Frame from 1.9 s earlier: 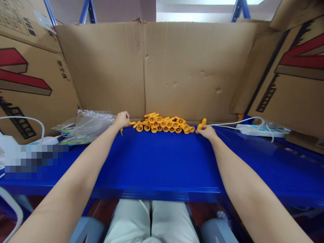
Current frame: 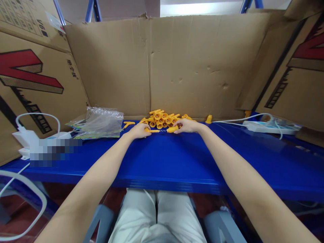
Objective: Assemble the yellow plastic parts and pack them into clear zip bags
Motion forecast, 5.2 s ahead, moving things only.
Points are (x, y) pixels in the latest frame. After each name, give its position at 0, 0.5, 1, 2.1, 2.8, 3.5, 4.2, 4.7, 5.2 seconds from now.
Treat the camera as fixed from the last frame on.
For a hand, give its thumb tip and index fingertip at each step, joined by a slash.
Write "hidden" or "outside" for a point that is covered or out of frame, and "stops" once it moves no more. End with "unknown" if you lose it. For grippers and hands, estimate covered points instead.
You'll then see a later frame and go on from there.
yellow T-handle corkscrew: (150, 131) (151, 130) (151, 128) (152, 126) (152, 127) (152, 127) (164, 95) (166, 114) hidden
yellow bell-shaped sleeve: (173, 129) (167, 130) (165, 129) (167, 127) (167, 126) (168, 127) (176, 102) (171, 115) hidden
left hand: (150, 134)/(150, 133) (154, 133)/(154, 131) (152, 130)/(152, 128) (152, 129)/(152, 126) (157, 130)/(152, 126) (157, 130)/(152, 126) (156, 124)/(154, 115) (153, 129)/(153, 131) (155, 131)/(155, 133)
right hand: (174, 133)/(173, 129) (166, 125)/(170, 130) (168, 125)/(170, 132) (163, 130)/(163, 128) (163, 130)/(162, 126) (164, 130)/(164, 128) (173, 104)/(174, 102) (170, 112)/(169, 111) (197, 109)/(197, 107)

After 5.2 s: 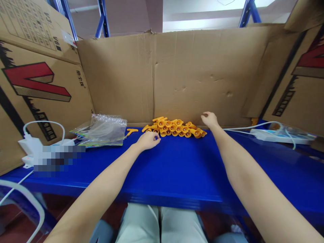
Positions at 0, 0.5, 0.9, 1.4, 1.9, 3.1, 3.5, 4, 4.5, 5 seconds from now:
yellow T-handle corkscrew: (132, 131) (132, 131) (132, 130) (139, 132) (143, 137) (155, 138) stops
yellow bell-shaped sleeve: (214, 127) (212, 126) (214, 128) (214, 132) (211, 132) (176, 138) stops
left hand: (159, 140)/(159, 142) (158, 140)/(158, 142) (134, 135)/(133, 132) (140, 136)/(140, 137) (141, 139)/(144, 135) (153, 141)/(153, 139) (158, 140)/(158, 136) stops
right hand: (201, 117)/(201, 114) (206, 129)/(208, 128) (210, 133)/(209, 131) (205, 137)/(206, 134) (205, 137)/(206, 135) (176, 142)/(174, 137) (173, 140)/(170, 135) (175, 142)/(173, 133) (175, 133)/(178, 141) (175, 139)/(176, 136)

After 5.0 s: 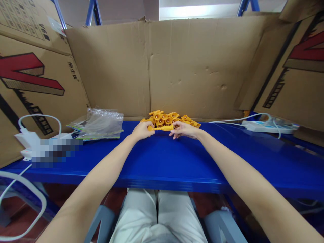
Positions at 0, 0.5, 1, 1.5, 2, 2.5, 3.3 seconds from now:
yellow T-handle corkscrew: (152, 128) (152, 128) (153, 128) (153, 128) (154, 129) (154, 128) (171, 102)
yellow bell-shaped sleeve: (168, 128) (168, 129) (169, 128) (167, 128) (167, 129) (169, 129) (178, 106)
left hand: (153, 131)/(153, 129) (153, 131)/(153, 128) (154, 131)/(154, 128) (159, 131)/(155, 127) (159, 131)/(155, 128) (159, 131)/(156, 127) (152, 130)/(152, 122)
right hand: (170, 130)/(171, 128) (172, 120)/(172, 134) (167, 132)/(169, 128) (165, 129)/(168, 129) (166, 128)/(168, 130) (167, 127)/(168, 129) (175, 106)/(175, 104)

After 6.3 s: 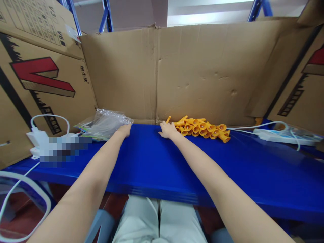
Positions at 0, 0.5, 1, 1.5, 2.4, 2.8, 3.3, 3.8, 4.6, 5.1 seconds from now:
clear zip bag: (110, 124) (131, 122) (136, 132) (136, 132) (148, 135) (149, 133) (161, 133) (165, 139) (158, 139) (145, 138)
assembled yellow corkscrew: (170, 122) (164, 125) (168, 127) (168, 140) (162, 139) (163, 135) (164, 134) (157, 139) (152, 143) (139, 141)
left hand: (126, 133)/(130, 126) (133, 128)/(144, 120) (136, 136)/(145, 132) (155, 135)/(149, 130) (152, 126)/(150, 129) (135, 131)/(133, 128) (144, 132)/(146, 127) (145, 132)/(147, 129) (145, 134)/(148, 129) (133, 134)/(130, 122)
right hand: (160, 132)/(161, 126) (167, 128)/(167, 126) (173, 133)/(170, 128) (174, 143)/(172, 138) (166, 140)/(166, 137) (167, 137)/(167, 134) (168, 136)/(168, 135) (165, 143)/(162, 138) (164, 145)/(159, 138) (176, 127)/(173, 126)

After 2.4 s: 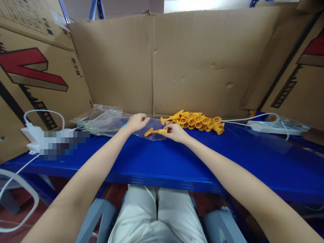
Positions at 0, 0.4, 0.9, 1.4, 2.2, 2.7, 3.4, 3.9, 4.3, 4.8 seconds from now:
clear zip bag: (144, 129) (146, 127) (157, 127) (161, 132) (155, 132) (142, 132) stops
assembled yellow corkscrew: (157, 132) (158, 128) (159, 126) (152, 131) (147, 135) (135, 133) (137, 135) stops
assembled yellow corkscrew: hidden hidden hidden hidden hidden hidden (177, 116) (174, 117) (172, 122) (163, 132)
left hand: (148, 120)/(147, 123) (132, 125)/(130, 123) (140, 127)/(142, 122) (142, 126)/(144, 123) (142, 128)/(144, 123) (130, 128)/(127, 116) (139, 127)/(137, 121) unknown
right hand: (163, 134)/(163, 131) (163, 131)/(164, 127) (164, 130)/(164, 129) (161, 136)/(158, 132) (160, 138)/(155, 132) (172, 120)/(170, 119) (174, 122)/(172, 119) (174, 115)/(176, 115) (176, 122)/(179, 122) (167, 131)/(169, 133)

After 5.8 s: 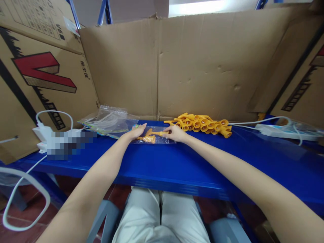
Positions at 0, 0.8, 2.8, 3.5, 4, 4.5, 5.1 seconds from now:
assembled yellow corkscrew: (158, 134) (152, 129) (146, 129) stops
left hand: (145, 124)/(147, 123) (143, 121)/(146, 122) (95, 136)/(85, 127) unknown
right hand: (162, 135)/(162, 134) (156, 133)/(156, 127) (181, 130)/(177, 131) (180, 132)/(177, 133) (181, 132)/(177, 133) (180, 132)/(177, 133) (171, 139)/(166, 137)

